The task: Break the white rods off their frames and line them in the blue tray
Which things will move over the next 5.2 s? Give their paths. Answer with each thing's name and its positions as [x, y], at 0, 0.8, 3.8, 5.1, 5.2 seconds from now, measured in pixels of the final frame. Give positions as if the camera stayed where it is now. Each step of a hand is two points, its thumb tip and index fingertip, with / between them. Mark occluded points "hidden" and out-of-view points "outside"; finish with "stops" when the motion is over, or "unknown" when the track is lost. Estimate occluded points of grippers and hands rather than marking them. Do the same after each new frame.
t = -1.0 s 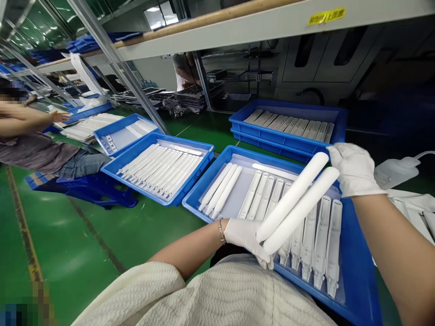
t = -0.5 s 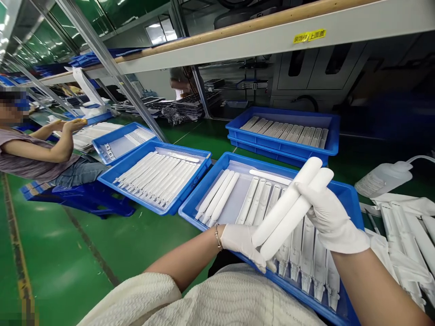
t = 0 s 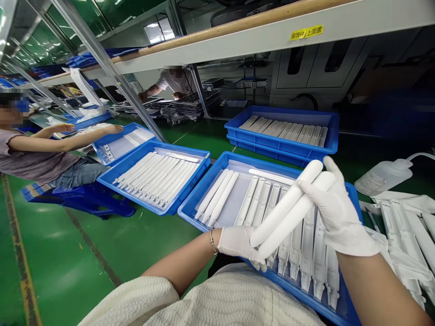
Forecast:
white plastic rod: [287, 204] [285, 217] [289, 190] [282, 187] [285, 190]
white plastic rod: [296, 215] [295, 233] hidden hidden hidden
left hand: [267, 269]/[270, 263] [261, 298]/[269, 281] [270, 246]/[283, 224] [265, 238]/[267, 223] [266, 238]/[268, 225]
right hand: [299, 182]/[321, 161] [315, 181]/[313, 175] unknown

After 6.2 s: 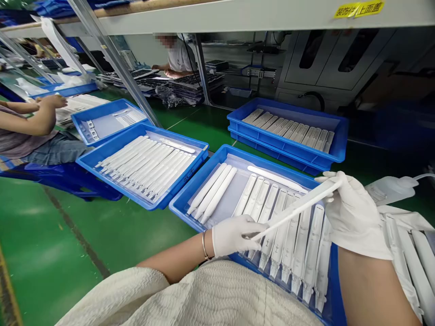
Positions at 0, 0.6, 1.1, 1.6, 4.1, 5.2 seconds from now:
white plastic rod: [296, 210] [293, 202] [279, 199] [243, 193] [237, 194] [237, 194]
pair of white plastic rods: [215, 193] [215, 193] [215, 193] [215, 193] [261, 193] [269, 199]
left hand: [262, 252]/[265, 235] [251, 229]/[256, 218] [246, 225]/[252, 214] [231, 226]/[234, 210] [251, 252]/[265, 230] [238, 266]/[258, 248]
right hand: [338, 175]/[328, 177] [351, 176]/[333, 178] [332, 170]/[322, 180] [258, 164]/[258, 167] [277, 155]/[283, 144] [295, 172]/[281, 187]

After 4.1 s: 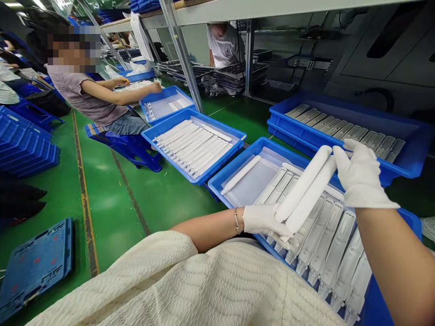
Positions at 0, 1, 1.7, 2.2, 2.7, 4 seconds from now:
pair of white plastic rods: [307, 188] [319, 195] [335, 195] [339, 197] [328, 188] [333, 197]
left hand: [293, 240]/[305, 225] [277, 248]/[294, 241] [293, 234]/[295, 213] [302, 240]/[305, 226] [313, 238]/[306, 229] [285, 226]/[282, 212]
right hand: [330, 154]/[340, 143] [357, 174]/[331, 188] [343, 180]/[342, 186] [344, 179]/[336, 182] [312, 195]/[306, 198] [407, 169]/[364, 172]

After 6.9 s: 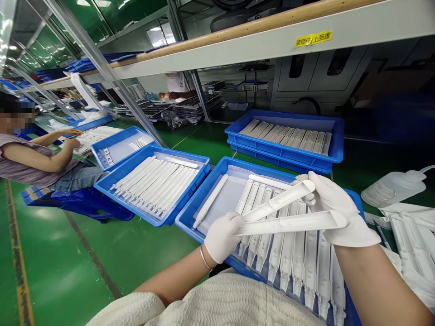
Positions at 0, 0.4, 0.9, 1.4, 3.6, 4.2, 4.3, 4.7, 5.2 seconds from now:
pair of white plastic rods: [282, 213] [270, 200] [270, 199] [266, 200] [233, 205] stops
white plastic rod: [211, 200] [211, 200] [211, 200] [211, 200] [211, 200] [212, 195] [211, 193] [223, 179] [262, 188]
white plastic rod: [274, 182] [274, 182] [274, 182] [274, 182] [274, 182] [269, 186] [272, 184] [278, 165] [267, 197]
left hand: [236, 229]/[243, 224] [236, 222]/[238, 217] [245, 224]/[240, 221] unknown
right hand: [311, 174]/[298, 181] [307, 176]/[302, 184] [314, 172]/[307, 190] [292, 181]/[300, 171] [289, 189]/[291, 192] [294, 187]/[291, 185] [294, 186]/[291, 181] [291, 174]/[286, 173] [278, 199]/[282, 207]

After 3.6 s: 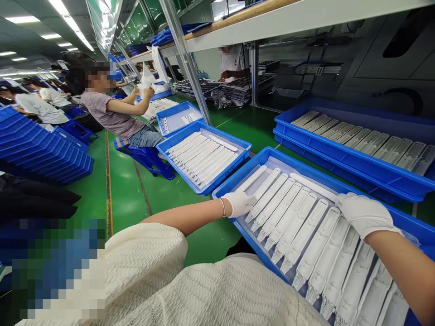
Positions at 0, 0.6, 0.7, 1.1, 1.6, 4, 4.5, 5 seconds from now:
white plastic rod: [249, 182] [250, 181] [251, 179] [280, 168] [336, 193] hidden hidden outside
white plastic rod: [317, 187] [320, 189] [325, 189] [371, 167] [347, 198] hidden hidden hidden
left hand: [252, 206]/[253, 198] [240, 194]/[247, 177] [240, 189]/[246, 173] [278, 180]/[281, 169] [328, 219]/[333, 202] unknown
right hand: [341, 202]/[344, 206] [348, 201]/[344, 198] [350, 200]/[345, 193] [368, 187]/[354, 183] [339, 210]/[337, 220] unknown

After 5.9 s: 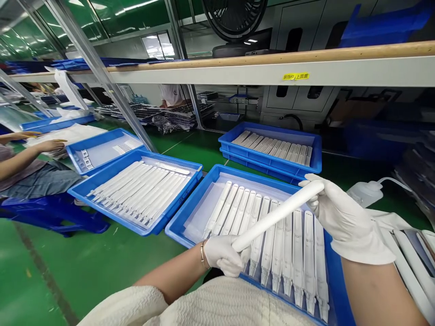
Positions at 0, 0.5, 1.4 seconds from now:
white plastic rod: [279, 215] [283, 213] [291, 213]
left hand: [242, 268]/[237, 262] [252, 264]/[255, 261] [265, 258]/[266, 238]
right hand: [324, 180]/[308, 177] [327, 180]/[312, 179] [318, 187]/[314, 186]

